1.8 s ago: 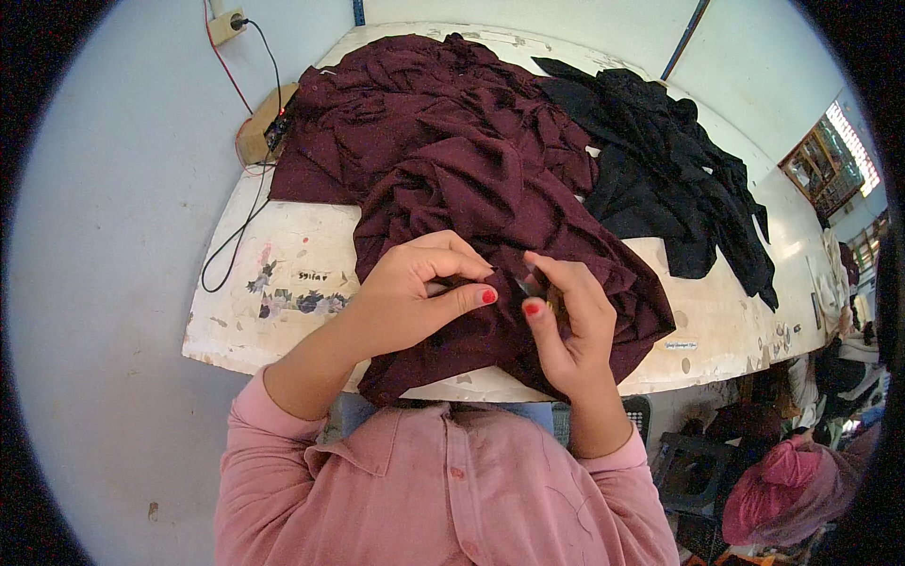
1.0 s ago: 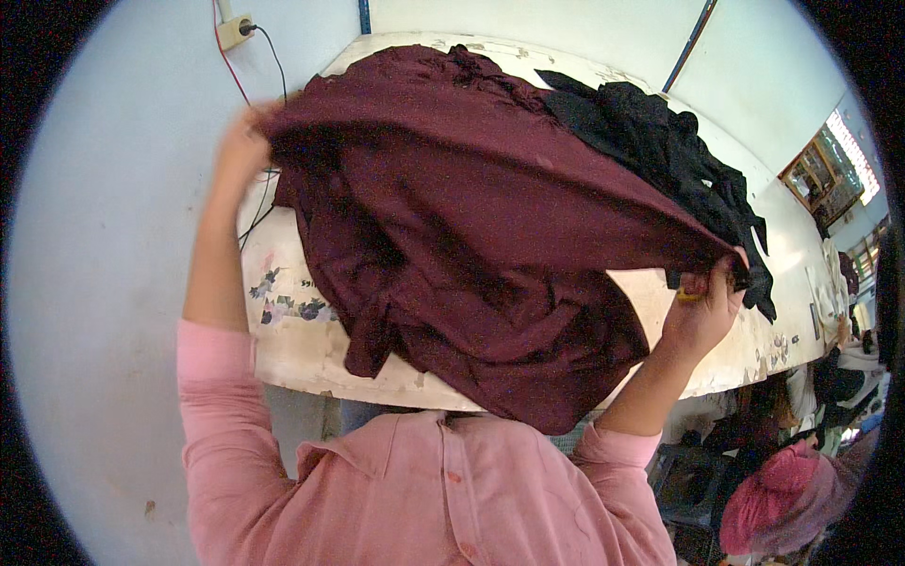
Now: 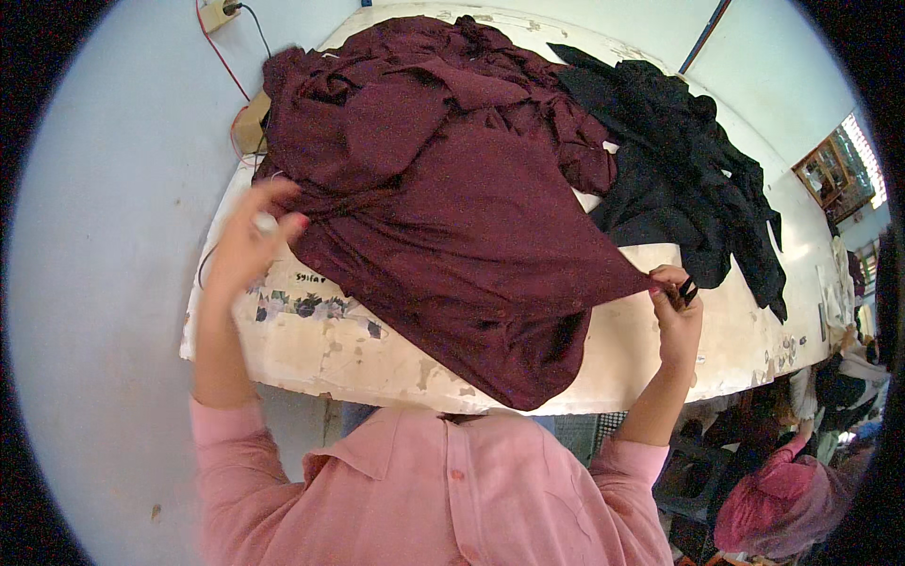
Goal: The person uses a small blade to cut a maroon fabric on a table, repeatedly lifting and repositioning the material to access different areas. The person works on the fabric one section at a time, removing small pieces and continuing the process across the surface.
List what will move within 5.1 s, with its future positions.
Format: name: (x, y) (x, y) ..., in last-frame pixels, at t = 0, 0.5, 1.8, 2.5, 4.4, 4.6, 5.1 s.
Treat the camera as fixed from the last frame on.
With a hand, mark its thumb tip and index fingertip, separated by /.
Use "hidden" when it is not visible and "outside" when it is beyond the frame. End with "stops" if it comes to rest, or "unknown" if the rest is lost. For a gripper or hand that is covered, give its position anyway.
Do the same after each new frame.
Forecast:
maroon button-up shirt with white flowers: (445, 226) (447, 227) (459, 243) (449, 248) stops
small yellow-handled thread snips: (683, 293) (679, 335) (537, 346) (537, 344) (541, 362) (562, 345) (557, 348)
left hand: (300, 226)/(291, 185) (506, 298)/(530, 305) (496, 322)/(509, 315) (492, 320)/(503, 317) (492, 318)/(510, 308) (497, 332)/(511, 308) (495, 326)/(511, 316)
right hand: (649, 288)/(655, 279) (641, 336)/(653, 311) (536, 353)/(542, 320) (538, 353)/(538, 323) (533, 356)/(537, 332) (529, 339)/(534, 332) (553, 360)/(555, 327)

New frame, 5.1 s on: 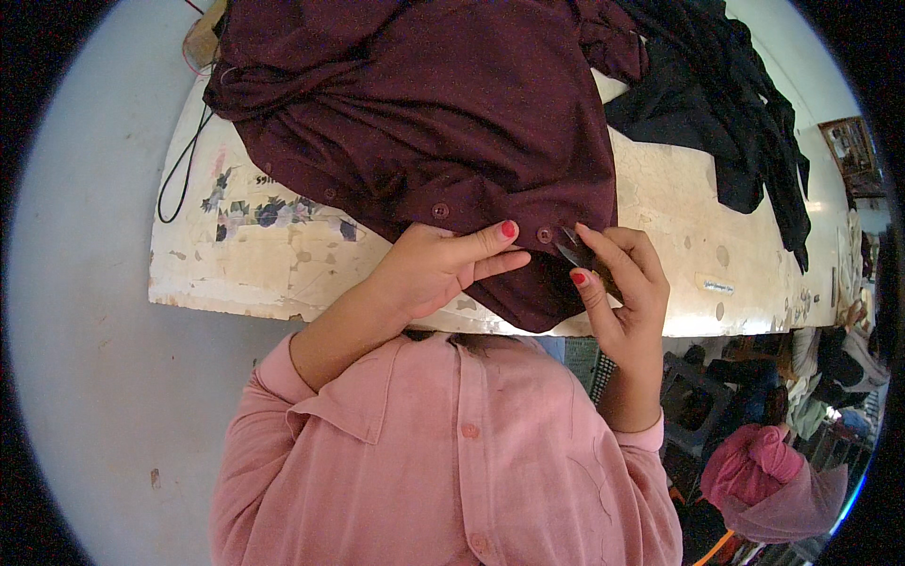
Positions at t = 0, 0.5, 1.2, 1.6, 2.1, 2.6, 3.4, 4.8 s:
maroon button-up shirt with white flowers: (445, 120) (444, 122) (447, 119) (446, 114) (440, 126) (428, 131) (439, 124) (414, 108)
small yellow-handled thread snips: (581, 256) (577, 257) (600, 251) (608, 237) (600, 239) (567, 279) (525, 257) (490, 228)
left hand: (504, 223)/(524, 211) (509, 227)/(516, 196) (492, 290)/(513, 280) (465, 469)/(506, 464) (378, 350)/(421, 317) (439, 198)/(483, 201) (469, 243)/(465, 201) (422, 197)/(447, 210)
right hand: (575, 271)/(581, 229) (574, 271)/(576, 234) (576, 252)/(579, 226) (582, 239)/(586, 218) (573, 235)/(578, 212) (555, 271)/(555, 245) (527, 277)/(528, 232) (501, 247)/(498, 198)

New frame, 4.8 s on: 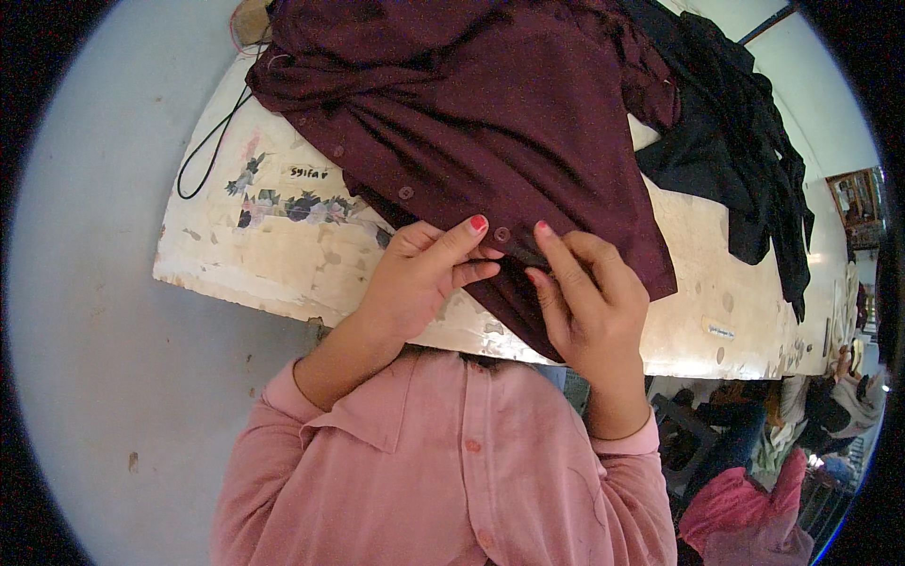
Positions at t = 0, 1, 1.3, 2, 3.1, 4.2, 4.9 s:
small yellow-handled thread snips: (532, 256) (572, 322) (602, 264) (530, 269) (531, 261) (584, 292) (530, 266)
left hand: (468, 217)/(490, 233) (434, 180)/(450, 162) (476, 211)/(497, 196) (486, 212)/(511, 197) (489, 215)/(507, 207) (425, 171)/(446, 156) (463, 204)/(487, 211)
right hand: (537, 276)/(546, 229) (560, 306)/(567, 274) (589, 285)/(616, 220) (536, 284)/(538, 243) (549, 285)/(545, 243) (567, 283)/(570, 256) (538, 283)/(544, 234)

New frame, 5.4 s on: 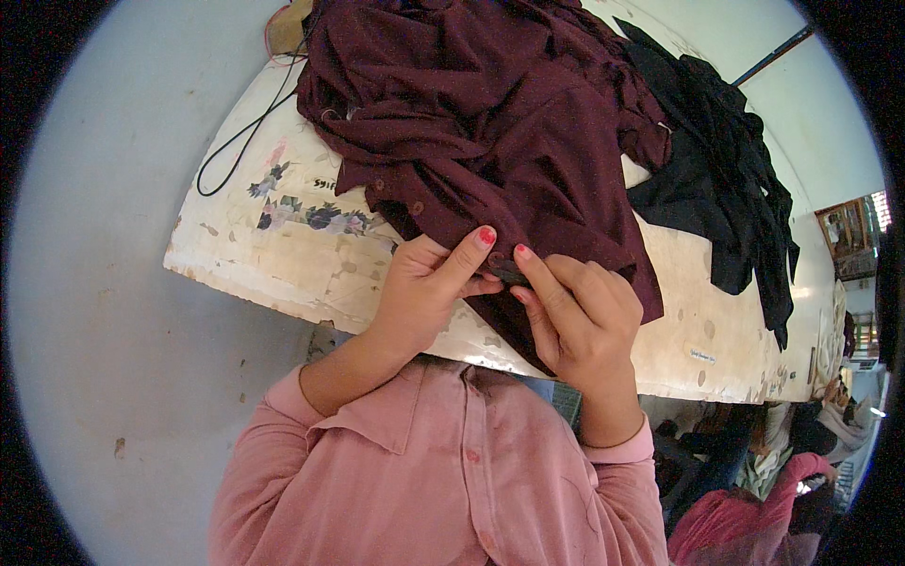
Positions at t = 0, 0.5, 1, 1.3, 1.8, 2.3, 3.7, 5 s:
small yellow-handled thread snips: (515, 276) (552, 313) (582, 258) (520, 262) (521, 254) (596, 254) (558, 261) (560, 300)
left hand: (478, 229)/(496, 245) (426, 191)/(450, 182) (458, 220)/(464, 200) (473, 231)/(476, 206) (468, 231)/(478, 218) (412, 185)/(431, 168) (472, 236)/(483, 210) (443, 218)/(479, 210)
right hand: (523, 291)/(523, 252) (544, 307)/(546, 270) (565, 281)/(593, 218) (524, 279)/(527, 236) (520, 270)/(524, 230) (593, 265)/(596, 230) (534, 265)/(544, 231) (511, 307)/(505, 276)

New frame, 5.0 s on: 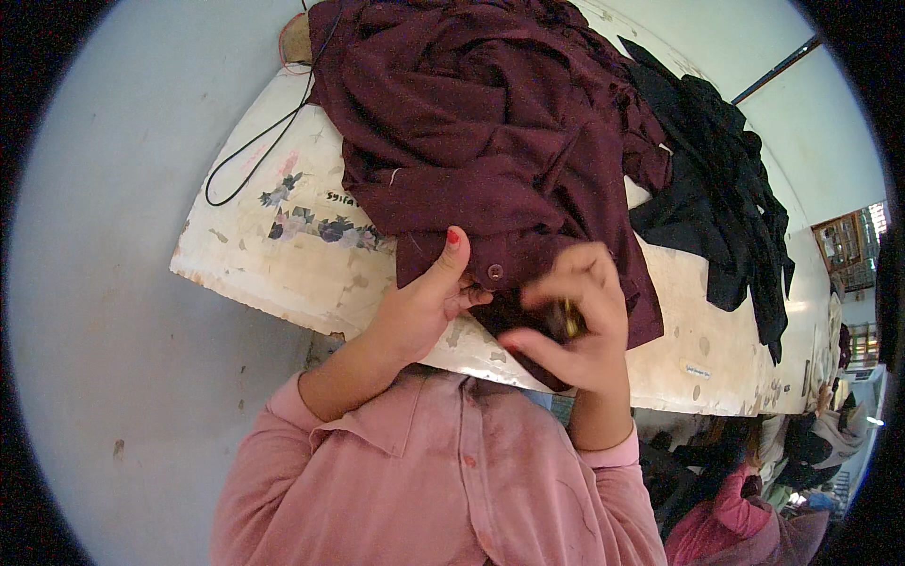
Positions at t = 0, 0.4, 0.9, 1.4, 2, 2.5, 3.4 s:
maroon button-up shirt with white flowers: (495, 184) (509, 180) (528, 171) (520, 165) (517, 165) (509, 167) (567, 199)
small yellow-handled thread snips: (566, 317) (600, 258) (608, 235) (570, 234) (565, 273) (615, 282) (735, 295)
left hand: (455, 237)/(487, 229) (494, 222)/(465, 167) (525, 224)/(532, 204) (527, 218)/(536, 198) (523, 214)/(542, 203) (512, 193)/(538, 188) (460, 99)/(473, 82)
right hand: (519, 323)/(515, 294) (564, 247)/(564, 232) (580, 225)/(596, 184) (568, 256)/(585, 210) (559, 263)/(561, 218) (565, 288)/(608, 218) (693, 286)/(684, 254)

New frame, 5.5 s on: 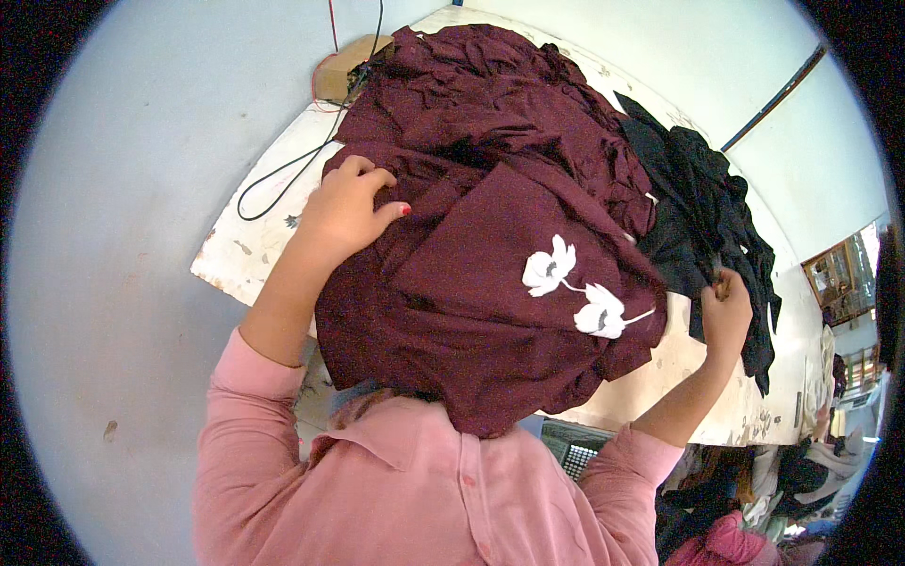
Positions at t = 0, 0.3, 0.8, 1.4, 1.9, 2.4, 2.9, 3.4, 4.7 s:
maroon button-up shirt with white flowers: (488, 283) (471, 267) (485, 253) (466, 258) (465, 246) (466, 245) (466, 247) (471, 245) (469, 271)
small yellow-handled thread snips: (717, 280) (572, 174) (730, 267) (484, 225) (435, 342) (486, 413) (430, 327) (425, 328) (417, 198)
left hand: (405, 209)/(388, 190) (401, 177)/(396, 172) (383, 156)/(378, 135) (360, 264)/(347, 264) (378, 264)/(407, 265) (394, 275)/(415, 263) (411, 284)/(429, 277) (417, 291)/(439, 276) (389, 306)/(392, 230)
right hand: (700, 281)/(707, 267) (574, 185)/(586, 164) (718, 261)/(733, 251) (471, 227)/(472, 197) (438, 326)/(410, 300) (483, 426)/(451, 407) (447, 342)/(430, 298) (446, 340)/(428, 309) (396, 205)/(391, 187)

